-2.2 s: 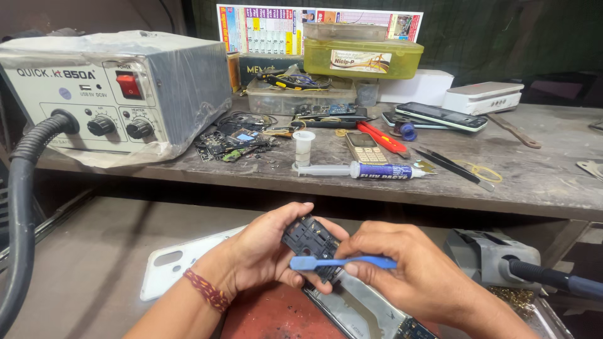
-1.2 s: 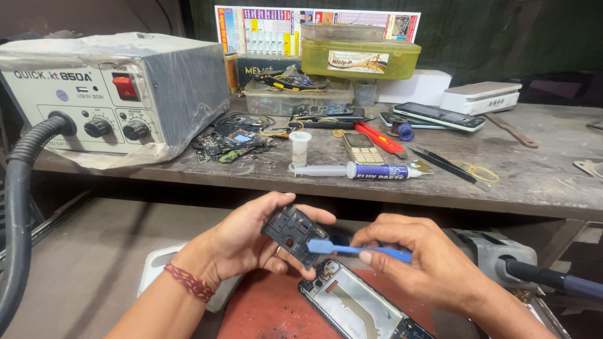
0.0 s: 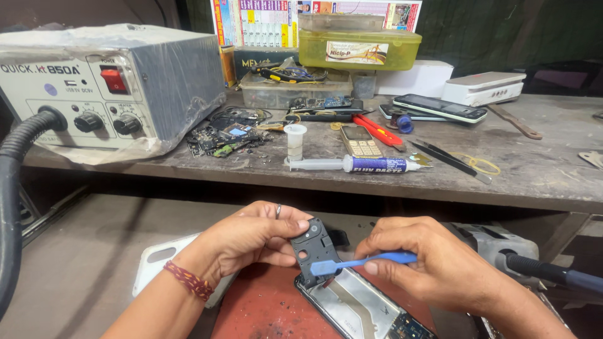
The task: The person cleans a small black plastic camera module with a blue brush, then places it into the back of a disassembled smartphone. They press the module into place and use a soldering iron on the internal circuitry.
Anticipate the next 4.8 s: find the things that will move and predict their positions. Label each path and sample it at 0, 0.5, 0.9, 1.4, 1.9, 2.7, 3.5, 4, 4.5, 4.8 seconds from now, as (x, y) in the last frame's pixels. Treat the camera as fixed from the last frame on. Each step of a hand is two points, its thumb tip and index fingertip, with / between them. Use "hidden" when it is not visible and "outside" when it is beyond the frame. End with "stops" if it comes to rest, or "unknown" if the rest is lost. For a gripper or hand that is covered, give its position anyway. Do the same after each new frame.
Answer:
blue cleaning brush: (386, 258) (380, 259) (389, 251) (385, 259) (381, 266) (389, 244) (397, 241) (396, 244) (376, 269) (384, 250)
black plastic camera cover: (315, 251) (307, 262) (311, 264) (305, 257) (310, 267) (311, 267) (312, 268) (315, 271) (320, 259) (325, 262)
left hand: (305, 222)/(312, 227) (308, 226)/(318, 236) (310, 230)/(320, 239) (305, 223)/(320, 230) (310, 229)/(327, 235) (311, 226)/(327, 232) (310, 228)/(327, 237) (313, 230)/(331, 238) (308, 211)/(327, 232) (320, 230)/(335, 233)
right hand: (367, 274)/(359, 261) (360, 270)/(351, 257) (368, 258)/(358, 246) (364, 266)/(359, 257) (359, 274)/(354, 266) (368, 246)/(364, 239) (373, 241)/(369, 229) (367, 244)/(363, 235) (349, 281)/(345, 271) (361, 255)/(358, 247)

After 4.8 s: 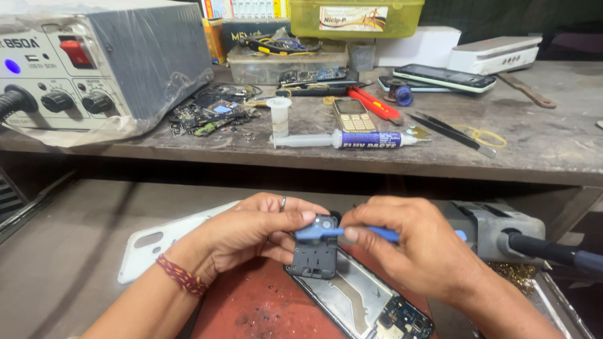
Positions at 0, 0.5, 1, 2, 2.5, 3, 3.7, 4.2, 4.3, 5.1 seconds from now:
blue cleaning brush: (377, 233) (399, 225) (400, 227) (403, 225) (403, 224) (397, 219) (399, 219) (398, 228) (396, 232) (388, 239)
black plastic camera cover: (316, 247) (281, 238) (278, 261) (275, 266) stops
small oblong black speaker module: (334, 217) (334, 217) (334, 217) (334, 217) (319, 223) (326, 226) (320, 227) (302, 243) (301, 248) (298, 255)
left hand: (309, 214)/(326, 216) (293, 212)/(299, 203) (298, 234)/(301, 233) (303, 236)/(305, 214) (304, 236)/(309, 212) (303, 235)/(306, 209) (305, 224)/(314, 214) (300, 228)/(310, 222) (299, 226)/(311, 222) (294, 231)/(304, 225)
right hand: (352, 239)/(350, 230) (368, 223)/(367, 215) (373, 226)/(370, 218) (366, 221)/(368, 208) (366, 220)/(367, 208) (366, 215)/(361, 204) (365, 218)/(363, 209) (368, 237)/(365, 227) (368, 241)/(364, 231) (365, 253)/(361, 245)

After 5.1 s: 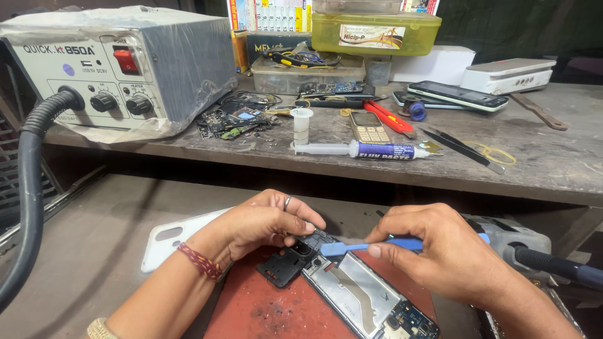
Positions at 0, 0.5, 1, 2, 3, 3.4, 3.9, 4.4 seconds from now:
left hand: (309, 231)/(319, 227) (309, 233)/(319, 230) (311, 233)/(322, 232) (309, 225)/(321, 224) (310, 224)/(325, 224) (313, 226)/(330, 229) (314, 225)/(330, 229) (316, 215)/(335, 219)
right hand: (377, 256)/(374, 248) (373, 252)/(369, 244) (371, 251)/(368, 241) (373, 241)/(371, 236) (369, 238)/(367, 229) (373, 241)/(367, 228) (369, 243)/(362, 228) (369, 238)/(364, 224)

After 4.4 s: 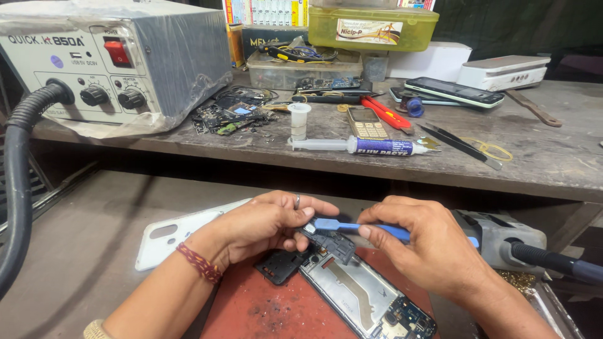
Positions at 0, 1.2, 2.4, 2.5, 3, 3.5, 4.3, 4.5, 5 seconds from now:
blue cleaning brush: (391, 232) (387, 231) (382, 226) (382, 226) (393, 227) (393, 221) (383, 219) (384, 219) (389, 221)
small oblong black speaker module: (328, 242) (341, 245) (334, 235) (334, 235) (324, 220) (323, 221) (331, 226) (328, 226) (318, 217)
left hand: (314, 211)/(332, 215) (322, 210)/(342, 226) (314, 205)/(335, 218) (314, 204)/(336, 218) (307, 195)/(327, 206) (308, 194)/(328, 205) (314, 208)/(331, 210) (312, 222)/(329, 207) (301, 213)/(317, 201)
right hand: (367, 234)/(362, 220) (362, 244)/(358, 229) (355, 240)/(353, 226) (353, 241)/(351, 229) (367, 232)/(365, 220) (371, 230)/(367, 215) (367, 227)/(359, 213) (366, 227)/(360, 214) (370, 226)/(366, 212)

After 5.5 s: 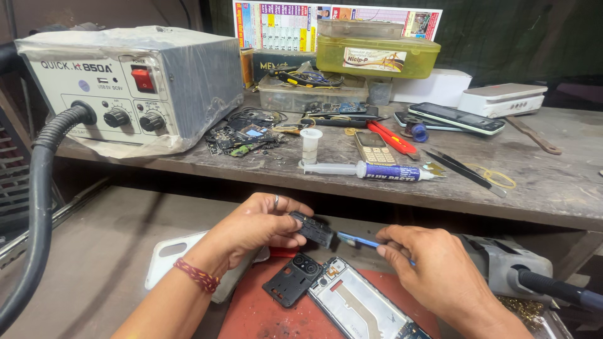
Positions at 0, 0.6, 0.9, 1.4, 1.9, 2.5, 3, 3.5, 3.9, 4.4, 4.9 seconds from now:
blue cleaning brush: (391, 251) (391, 257) (371, 258) stops
black plastic camera cover: (292, 280) (292, 280) (292, 280) (292, 280) (292, 280) (293, 288) (287, 288) (272, 277) (262, 273) (279, 254) (282, 266)
small oblong black speaker module: (312, 230) (326, 240) (337, 250) (343, 241) (345, 247) (346, 266) (344, 262) (343, 260) (340, 261) (342, 261) (346, 265)
left hand: (297, 223)/(308, 214) (309, 232)/(318, 223) (320, 240)/(328, 230) (324, 241)/(325, 236) (315, 225)/(322, 236) (307, 277)/(317, 261) (307, 260)/(311, 259) (298, 244)/(298, 252) (288, 247)/(283, 245) (295, 223)/(293, 220) (300, 248)/(303, 234)
right hand: (379, 249)/(381, 233) (384, 253)/(383, 236) (360, 260)/(352, 244) (360, 234)/(353, 217) (350, 264)/(344, 231) (353, 282)/(350, 256) (347, 277)/(343, 254) (348, 277)/(344, 254) (344, 278)/(337, 257) (349, 277)/(343, 249) (359, 283)/(347, 253)

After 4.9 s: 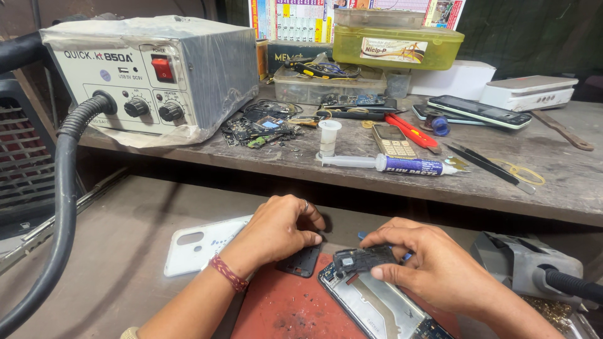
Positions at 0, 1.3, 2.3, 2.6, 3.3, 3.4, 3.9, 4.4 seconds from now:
black plastic camera cover: (301, 258) (301, 271) stops
small oblong black speaker module: (364, 259) (372, 259) (361, 262) (360, 263) (359, 251) (356, 247) (354, 265) (358, 264)
left hand: (317, 240)/(320, 226) (358, 251)/(361, 256) (349, 259)/(358, 258) (349, 259)/(357, 258) (344, 248)/(354, 228) (343, 237)/(351, 218) (360, 250)/(361, 226) (355, 258)/(366, 230)
right hand: (377, 277)/(365, 247) (385, 245)/(373, 238) (381, 243)/(374, 238) (380, 244)/(372, 238) (381, 267)/(377, 256) (381, 271)/(371, 261) (374, 250)/(364, 236) (382, 246)/(374, 239)

